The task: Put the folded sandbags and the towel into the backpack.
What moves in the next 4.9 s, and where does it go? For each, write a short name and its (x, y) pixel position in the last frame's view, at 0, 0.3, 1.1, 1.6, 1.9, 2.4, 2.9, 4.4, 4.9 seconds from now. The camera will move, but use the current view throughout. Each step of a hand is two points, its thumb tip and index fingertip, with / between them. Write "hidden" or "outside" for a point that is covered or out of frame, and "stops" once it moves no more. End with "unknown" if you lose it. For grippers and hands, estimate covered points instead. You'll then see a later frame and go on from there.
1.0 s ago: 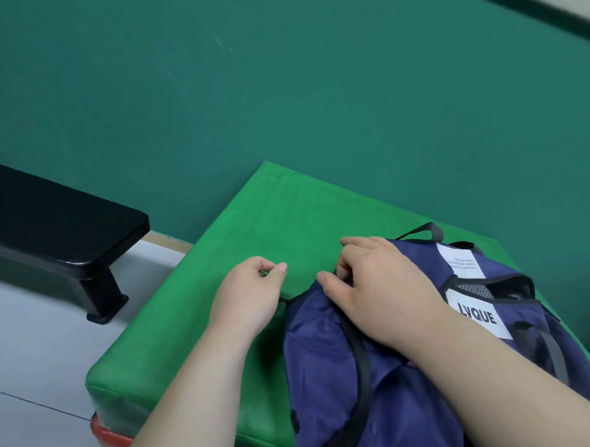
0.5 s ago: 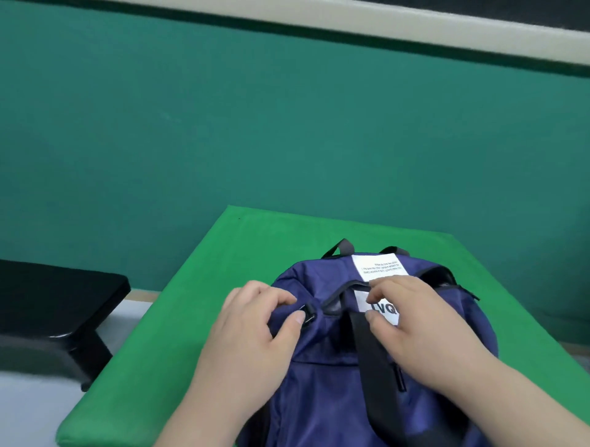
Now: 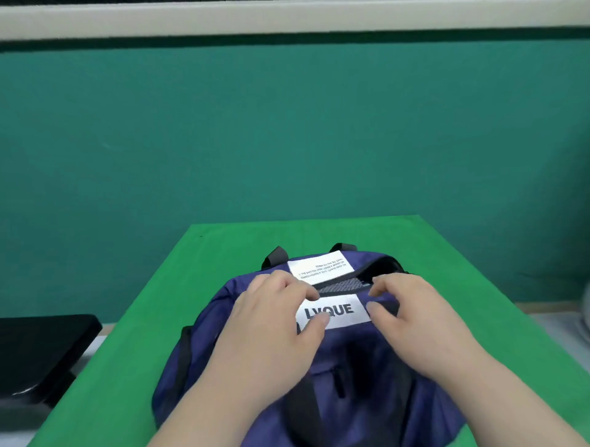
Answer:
navy blue duffel bag: (318, 359) (332, 344) (351, 316) (354, 320) (354, 319) (360, 319) (350, 332) (334, 376) (318, 393)
left hand: (330, 311)/(322, 299) (415, 289)/(404, 281) (427, 270)/(415, 266) (399, 264)/(399, 268) (398, 256)/(401, 264) (382, 248)/(384, 262) (377, 263)/(380, 279) (237, 284)/(241, 306) (144, 319)/(144, 351)
right hand: (371, 307)/(370, 304) (421, 291)/(420, 284) (416, 279)/(415, 275) (400, 276)/(396, 265) (394, 276)/(389, 265) (426, 276)/(427, 274) (388, 282)/(378, 265) (300, 301)/(293, 280) (269, 312)/(268, 315)

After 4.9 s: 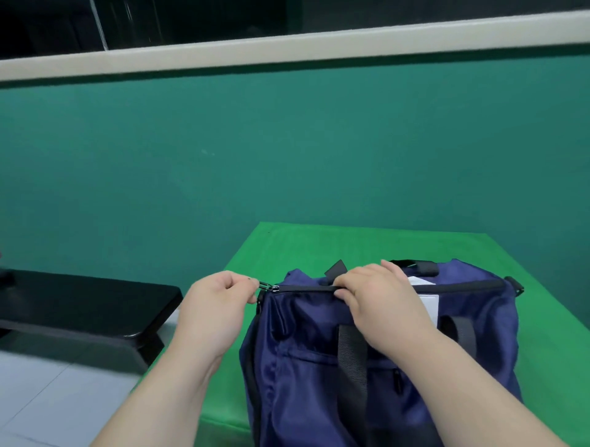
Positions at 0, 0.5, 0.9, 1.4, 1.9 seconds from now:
navy blue duffel bag: (380, 359) (375, 371) (379, 355) (379, 300) (382, 299)
left hand: (252, 279)/(254, 299) (294, 291)/(283, 264) (300, 285)/(300, 280) (295, 216)/(298, 215) (309, 238)/(308, 223)
right hand: (339, 292)/(337, 295) (397, 306)/(382, 286) (456, 302)/(447, 279) (466, 222)/(464, 222) (453, 238)/(455, 226)

